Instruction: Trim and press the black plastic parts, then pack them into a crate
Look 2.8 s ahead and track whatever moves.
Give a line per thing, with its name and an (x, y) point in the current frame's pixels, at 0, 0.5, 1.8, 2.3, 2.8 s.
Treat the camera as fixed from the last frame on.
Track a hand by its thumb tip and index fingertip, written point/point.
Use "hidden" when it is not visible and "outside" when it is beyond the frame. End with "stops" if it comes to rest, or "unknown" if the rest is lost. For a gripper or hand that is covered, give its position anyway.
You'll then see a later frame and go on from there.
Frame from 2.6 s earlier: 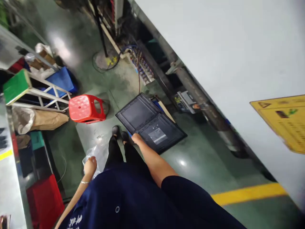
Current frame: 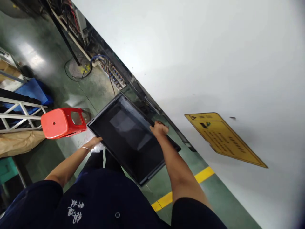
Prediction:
black plastic crate: (131, 139) outside stops
clear plastic bag: (95, 146) (65, 157) (69, 205) (162, 222) outside
left hand: (103, 140)/(104, 140) (48, 160)/(55, 141) unknown
right hand: (151, 127)/(155, 125) (83, 151)/(85, 136) outside unknown

